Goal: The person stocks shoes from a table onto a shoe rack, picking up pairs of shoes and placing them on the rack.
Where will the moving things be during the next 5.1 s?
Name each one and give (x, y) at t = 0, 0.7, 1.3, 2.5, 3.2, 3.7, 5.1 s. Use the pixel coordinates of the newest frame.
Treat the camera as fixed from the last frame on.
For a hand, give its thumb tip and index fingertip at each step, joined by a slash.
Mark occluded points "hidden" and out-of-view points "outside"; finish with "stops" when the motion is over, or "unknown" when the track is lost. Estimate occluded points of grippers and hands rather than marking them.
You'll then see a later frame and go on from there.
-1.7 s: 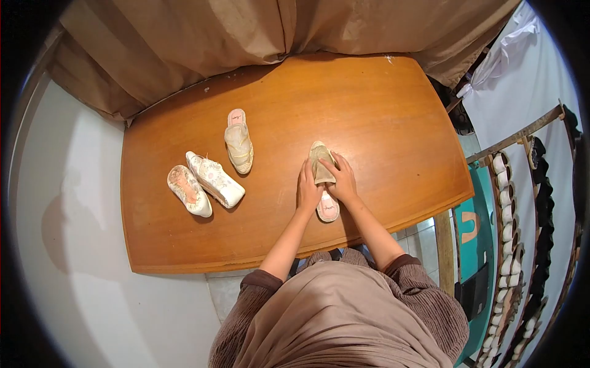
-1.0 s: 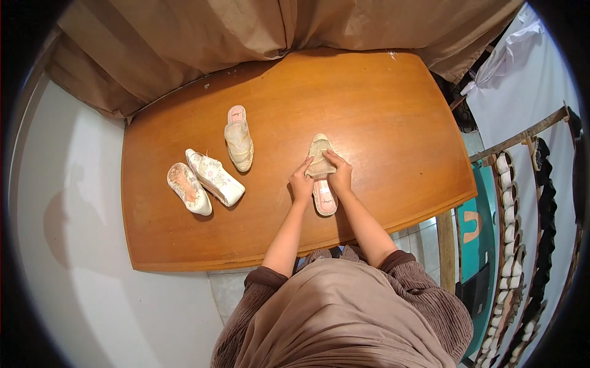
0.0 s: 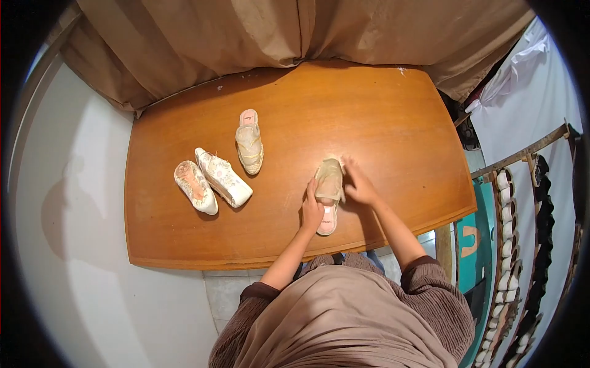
beige mule with pink insole: (328, 194) (342, 191) (348, 203) (348, 203) (348, 203) (348, 203) (330, 190)
beige mule with pink insole: (249, 143) (249, 143) (250, 137) (343, 169) (348, 183) (359, 183) (353, 180)
left hand: (320, 198)/(312, 178) (320, 185)/(316, 167) (271, 155)/(243, 147) (344, 178)/(321, 157) (340, 187)/(329, 166) (346, 187)/(339, 157) (325, 207)/(310, 189)
right hand: (346, 187)/(346, 158) (334, 182)/(338, 162) (353, 194)/(353, 161) (352, 181)/(355, 178) (351, 186)/(361, 162) (363, 185)/(368, 164) (334, 195)/(347, 180)

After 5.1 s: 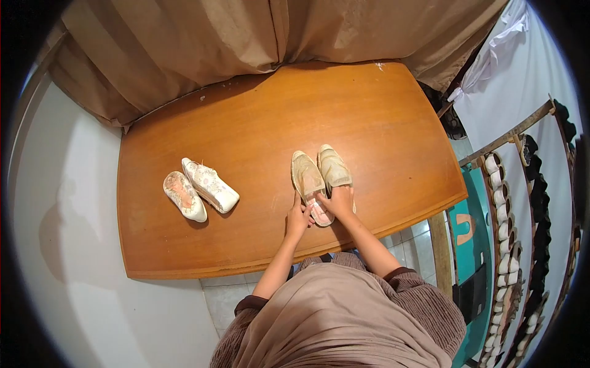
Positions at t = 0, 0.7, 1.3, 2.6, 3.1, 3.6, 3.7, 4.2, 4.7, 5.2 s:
beige mule with pink insole: (310, 187) (311, 189) (402, 240) (528, 310) (549, 292) (544, 288) stops
beige mule with pink insole: (336, 177) (333, 174) (407, 211) (525, 318) (545, 301) (541, 298) (541, 298) (540, 297) (544, 301) (543, 303)
left hand: (311, 206)/(295, 189) (295, 210)/(295, 206) (361, 221)/(378, 208) (504, 321)/(507, 315) (543, 302)/(546, 291) (542, 296)/(542, 285) (541, 299)/(544, 284) (534, 306)/(544, 291) (533, 307)/(541, 299) (498, 324)/(500, 322)
right hand: (319, 194)/(331, 178) (329, 188)/(330, 182) (391, 233)/(395, 222) (518, 319)/(522, 320) (546, 297)/(545, 300) (546, 289)/(543, 293) (546, 289)/(543, 293) (542, 291)/(540, 294) (538, 305)/(540, 304) (509, 323)/(510, 322)

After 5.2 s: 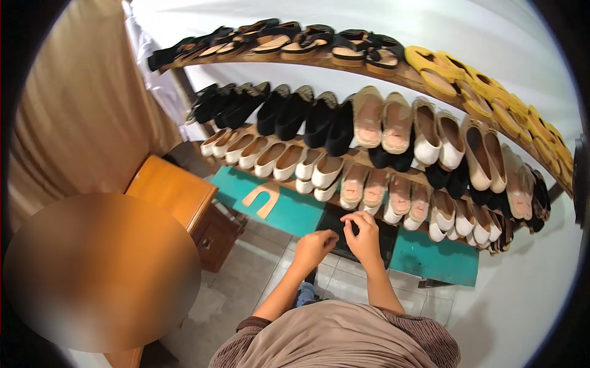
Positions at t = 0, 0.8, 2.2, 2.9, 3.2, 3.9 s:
white patterned lace-up sneaker: (109, 307) (109, 307) (109, 307) (101, 292) (103, 292) (115, 302)
left hand: (335, 241)/(335, 237) (211, 331)/(210, 329) (123, 318)/(124, 323) (107, 306)/(111, 302) (108, 310)/(113, 305) (119, 307)/(117, 306)
right hand: (347, 223)/(346, 220) (199, 302)/(199, 298) (108, 302)/(109, 300) (104, 297)/(107, 291) (110, 298)/(111, 294) (122, 302)/(122, 292)

